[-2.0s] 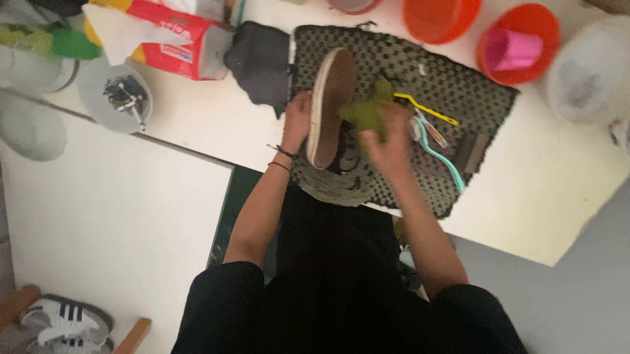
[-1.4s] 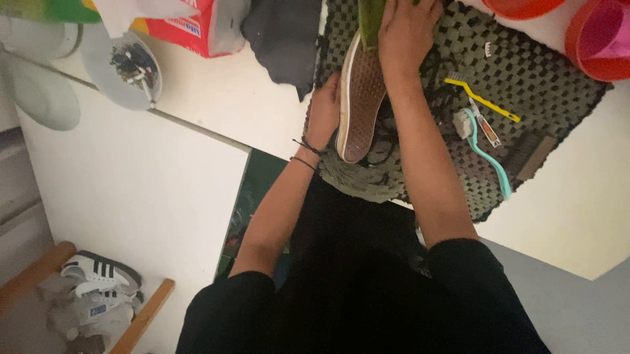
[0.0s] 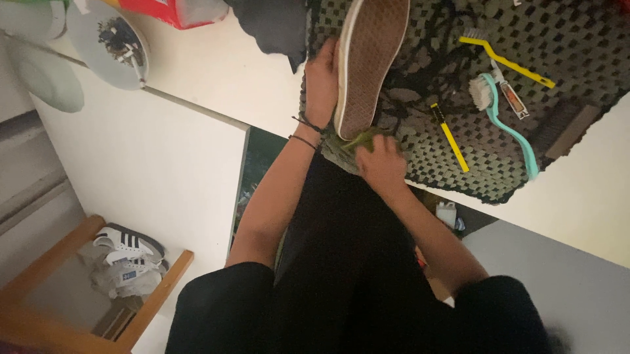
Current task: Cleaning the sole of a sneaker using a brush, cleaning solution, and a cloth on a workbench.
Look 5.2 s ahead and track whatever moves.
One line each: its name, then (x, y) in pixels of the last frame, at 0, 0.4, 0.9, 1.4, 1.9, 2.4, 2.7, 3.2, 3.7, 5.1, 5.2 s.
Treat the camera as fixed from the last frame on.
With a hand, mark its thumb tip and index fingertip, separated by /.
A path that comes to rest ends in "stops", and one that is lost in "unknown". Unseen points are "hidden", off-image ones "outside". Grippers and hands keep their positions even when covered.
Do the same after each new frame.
dark brown canvas sneaker: (369, 57) (368, 42) (360, 63) (358, 65) (369, 58) (368, 60) (359, 84) stops
green cloth: (362, 141) (356, 100) outside outside (349, 144) (612, 180) (626, 186) stops
left hand: (341, 49)/(345, 53) (341, 52)/(344, 53) (338, 52)/(343, 51) (338, 54)/(342, 53) (341, 51)/(346, 48) (343, 51)/(348, 60) (316, 107)/(326, 90) (309, 323)/(335, 276) (332, 245)/(329, 218) (321, 289)/(323, 290) (320, 270)/(321, 271)
right hand: (361, 154)/(367, 156) (341, 127)/(340, 101) outside outside (353, 163)/(351, 139) outside (515, 191)/(517, 177) (477, 200)/(472, 192) (499, 213)/(492, 204) (455, 318)/(459, 293) (462, 292)/(477, 275)

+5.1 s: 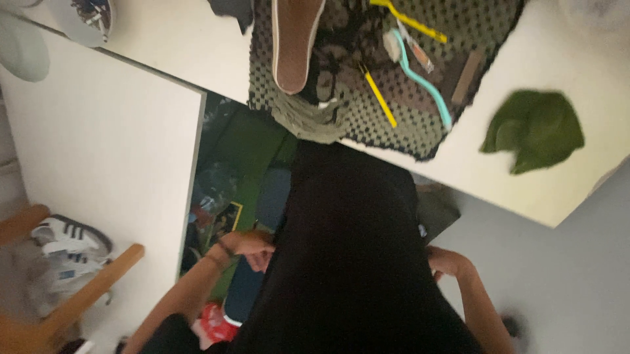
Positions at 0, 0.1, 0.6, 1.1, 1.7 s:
left hand: (274, 254)/(276, 257) (274, 236)/(276, 241) (307, 163)/(302, 155) (302, 129)/(298, 125) (293, 114)/(290, 107)
right hand: (398, 267)/(406, 252) (405, 245)/(421, 235) (402, 234)/(404, 238) (322, 205)/(325, 208) (332, 163)/(334, 162)

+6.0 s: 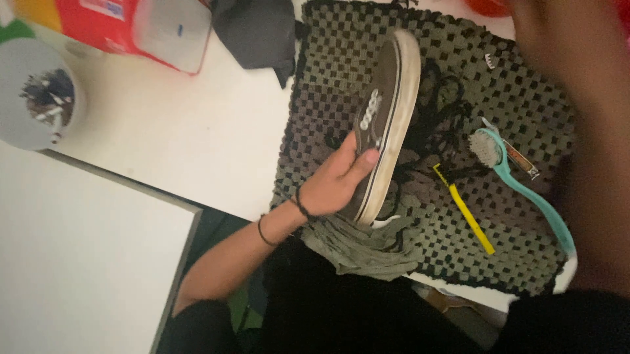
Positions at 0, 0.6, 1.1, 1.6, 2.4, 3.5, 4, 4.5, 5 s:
dark brown canvas sneaker: (387, 128) (413, 122) (419, 123) (426, 123) (425, 125) (423, 125) (424, 130) (420, 129) (415, 132)
yellow angled brush with grey bristles: hidden (488, 147) (475, 163) (487, 184) (488, 211) (483, 241) (478, 244) (479, 233) (495, 221)
left hand: (375, 154)/(380, 126) (410, 155)/(421, 133) (420, 153)/(430, 134) (428, 149)/(434, 136) (427, 150)/(436, 127) (426, 148)/(438, 126) (427, 153)/(437, 126) (422, 151)/(432, 129) (421, 152)/(416, 151)
right hand: (526, 7)/(525, 14) (430, 167)/(462, 177) (419, 196)/(440, 199) (421, 215)/(430, 209) (477, 249)/(459, 243) (441, 258)/(442, 246) (448, 205)/(457, 212) (426, 242)/(447, 233) (439, 244)/(429, 230)

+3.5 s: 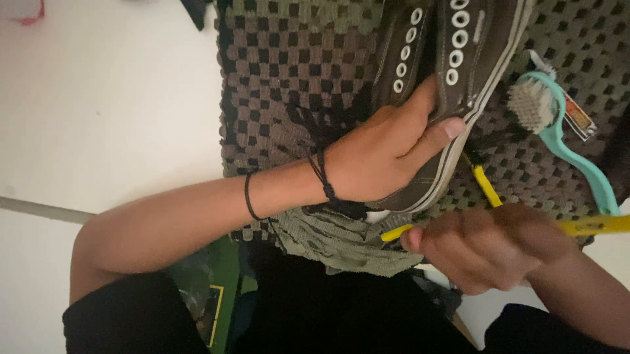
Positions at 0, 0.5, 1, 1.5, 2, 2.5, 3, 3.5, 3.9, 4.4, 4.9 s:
dark brown canvas sneaker: (446, 84) (447, 90) (441, 91) (432, 95) (437, 94) (436, 88) (421, 85) (421, 85) (419, 86) (427, 84) (443, 84)
yellow angled brush with grey bristles: (512, 229) (504, 232) (508, 222) (535, 211) (521, 214) (581, 144) (474, 144) (522, 166) (490, 148) (516, 156) (567, 141)
left hand: (452, 129)/(469, 81) (452, 132)/(466, 80) (445, 133)/(458, 86) (443, 133)/(430, 122) (448, 135)/(430, 128) (442, 132)/(416, 124) (432, 128)/(434, 77) (434, 130)/(439, 75) (431, 130)/(432, 76) (440, 129)/(446, 88) (450, 127)/(458, 90)
right hand: (456, 251)/(457, 234) (466, 179)/(478, 189) (438, 235)/(464, 219) (455, 237)/(445, 228) (477, 227)/(496, 216) (491, 169)/(513, 177) (441, 129)/(481, 141) (471, 166)/(494, 183) (463, 135)/(491, 128) (465, 169)/(473, 173) (488, 143)/(515, 175)

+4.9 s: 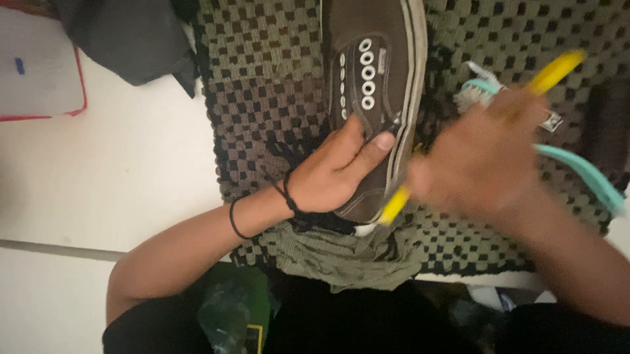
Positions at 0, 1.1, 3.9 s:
dark brown canvas sneaker: (377, 106) (355, 107) (329, 129)
yellow angled brush with grey bristles: (482, 136) (446, 143) (426, 85)
left hand: (386, 140)/(397, 108) (367, 143)/(366, 95) (328, 164)/(351, 147)
right hand: (416, 149)/(452, 173) (407, 142)/(447, 138) (343, 161)/(391, 158)

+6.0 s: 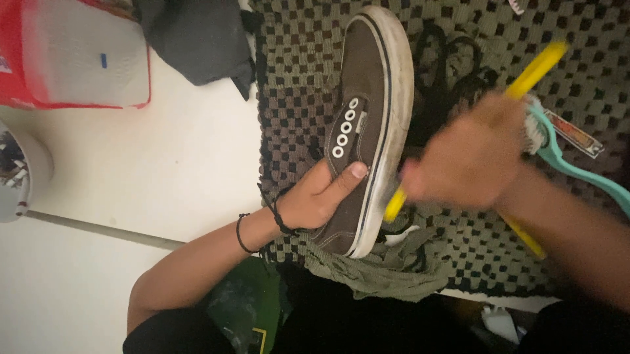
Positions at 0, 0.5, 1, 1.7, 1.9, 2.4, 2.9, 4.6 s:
dark brown canvas sneaker: (366, 136) (366, 137) (366, 129) (370, 132) (366, 134) (368, 134) (388, 151) (392, 152)
yellow angled brush with grey bristles: (474, 130) (485, 116) (494, 97) (501, 89) (499, 94) (501, 79) (538, 109) (471, 171)
left hand: (362, 168)/(381, 142) (359, 167)/(376, 140) (360, 166)/(377, 140) (364, 169)/(382, 144) (361, 171)/(377, 138) (361, 170)/(379, 142) (379, 191)/(401, 182) (378, 184)/(398, 180)
right hand: (413, 164)/(431, 172) (430, 132)/(462, 152) (449, 108)/(510, 86) (414, 139)/(432, 114) (429, 107)/(504, 86) (431, 89)/(489, 101) (433, 125)/(453, 138) (395, 196)/(423, 210)

